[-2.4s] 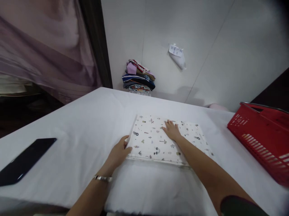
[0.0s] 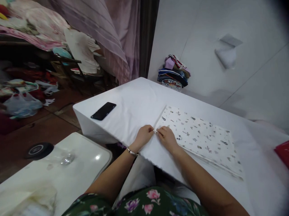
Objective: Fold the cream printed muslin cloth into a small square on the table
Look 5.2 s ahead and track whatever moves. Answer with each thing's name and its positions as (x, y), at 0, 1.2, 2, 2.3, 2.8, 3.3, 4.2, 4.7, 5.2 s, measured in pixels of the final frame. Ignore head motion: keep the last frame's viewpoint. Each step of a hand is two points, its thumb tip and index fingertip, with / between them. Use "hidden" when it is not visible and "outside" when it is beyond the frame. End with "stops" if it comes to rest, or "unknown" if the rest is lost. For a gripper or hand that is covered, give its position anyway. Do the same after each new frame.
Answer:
cream printed muslin cloth: (200, 137) (197, 134) (188, 130) stops
left hand: (153, 132)/(154, 132) (165, 114)/(163, 113) (167, 114)/(162, 114) (168, 114)/(162, 113) (172, 120)/(168, 115) stops
right hand: (158, 132)/(156, 132) (157, 134)/(155, 132) (207, 138)/(207, 132) (220, 144)/(222, 139) (227, 140)/(227, 143) (226, 139)/(229, 141) (225, 145)/(230, 149) (226, 146)/(231, 151) (231, 146)/(231, 148)

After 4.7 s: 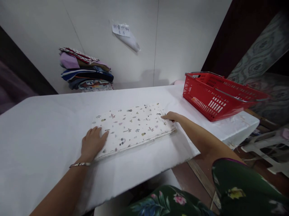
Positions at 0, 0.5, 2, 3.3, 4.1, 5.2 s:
cream printed muslin cloth: (131, 127) (131, 127) (134, 128) (133, 127) (137, 124) (132, 125)
left hand: (106, 132)/(100, 128) (106, 132)/(100, 128) (111, 119)/(105, 115) (170, 134)/(168, 131) (170, 126)/(169, 129) (172, 128)/(170, 130)
right hand: (161, 118)/(166, 119) (163, 116)/(165, 117) (150, 111)/(152, 106) (172, 118)/(173, 121) (174, 125)/(178, 128) (175, 125)/(176, 129)

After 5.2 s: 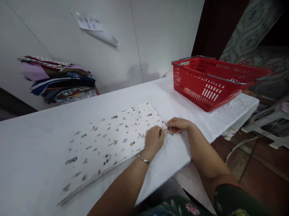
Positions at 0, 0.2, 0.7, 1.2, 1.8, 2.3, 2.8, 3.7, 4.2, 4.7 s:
left hand: (164, 131)/(162, 133) (163, 130)/(162, 133) (164, 131)/(163, 134) (164, 134)/(164, 133) (162, 131)/(162, 131) (163, 132)/(162, 131) (163, 132)/(162, 131) (161, 131)/(162, 128) (163, 132)/(163, 130) (167, 137)/(167, 133)
right hand: (167, 127)/(169, 130) (168, 128)/(169, 131) (167, 129)/(168, 131) (169, 128)/(169, 129) (167, 131)/(172, 131) (168, 131)/(170, 130) (167, 127)/(170, 128) (166, 127)/(168, 127) (169, 127)/(166, 123) (165, 129)/(162, 123)

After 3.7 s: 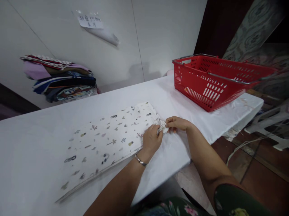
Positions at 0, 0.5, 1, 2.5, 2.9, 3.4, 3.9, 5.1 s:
cream printed muslin cloth: (114, 137) (114, 137) (118, 137) (121, 143) (112, 153) (105, 158) (101, 160) (105, 160)
left hand: (160, 131)/(160, 128) (162, 132)/(162, 130) (166, 138)/(165, 133) outside/(53, 212) (44, 212)/(58, 209) (50, 213)/(55, 203) (50, 212)/(57, 211) (56, 206)/(53, 209)
right hand: (165, 127)/(167, 127) (167, 128)/(165, 123) (164, 130)/(161, 123) (167, 130)/(166, 124) (100, 180)/(102, 175) (57, 205)/(65, 202) (55, 204)/(63, 202) (53, 200)/(62, 197)

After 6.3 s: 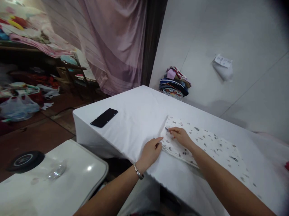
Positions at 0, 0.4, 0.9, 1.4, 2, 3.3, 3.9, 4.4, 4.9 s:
cream printed muslin cloth: (203, 148) (192, 145) (188, 142) (187, 141) (186, 140) (205, 149) (207, 151) stops
left hand: (160, 144)/(163, 138) (159, 144)/(164, 140) (159, 145)/(164, 142) (160, 145)/(164, 142) (158, 144)/(163, 141) (158, 143)/(160, 140) (158, 144)/(161, 139) (162, 144)/(163, 145) (163, 145)/(163, 146)
right hand: (172, 132)/(168, 131) (173, 118)/(168, 115) (173, 118)/(169, 118) (173, 118)/(169, 119) (170, 115)/(168, 116) (162, 134)/(161, 129) (175, 154)/(171, 147) (176, 151)/(172, 152) (174, 153)/(172, 154)

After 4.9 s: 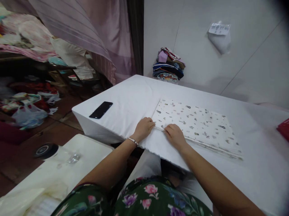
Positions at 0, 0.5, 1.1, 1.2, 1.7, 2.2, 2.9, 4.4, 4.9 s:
cream printed muslin cloth: (194, 124) (194, 124) (194, 122) (194, 122) (191, 121) (191, 121) (191, 121) (187, 119) (188, 119)
left hand: (155, 125)/(155, 126) (156, 126)/(155, 128) (159, 128)/(161, 128) (159, 128)/(161, 128) (177, 132)/(176, 133) (177, 133)/(176, 134) (178, 133)/(177, 134) (185, 135)/(185, 135) (187, 136)/(187, 135)
right hand: (165, 130)/(164, 131) (166, 129)/(164, 130) (172, 131)/(169, 130) (181, 132)/(178, 131) (191, 137)/(188, 136) (191, 139)/(189, 139) (192, 137)/(189, 136) (221, 145)/(215, 143) (222, 150)/(215, 146)

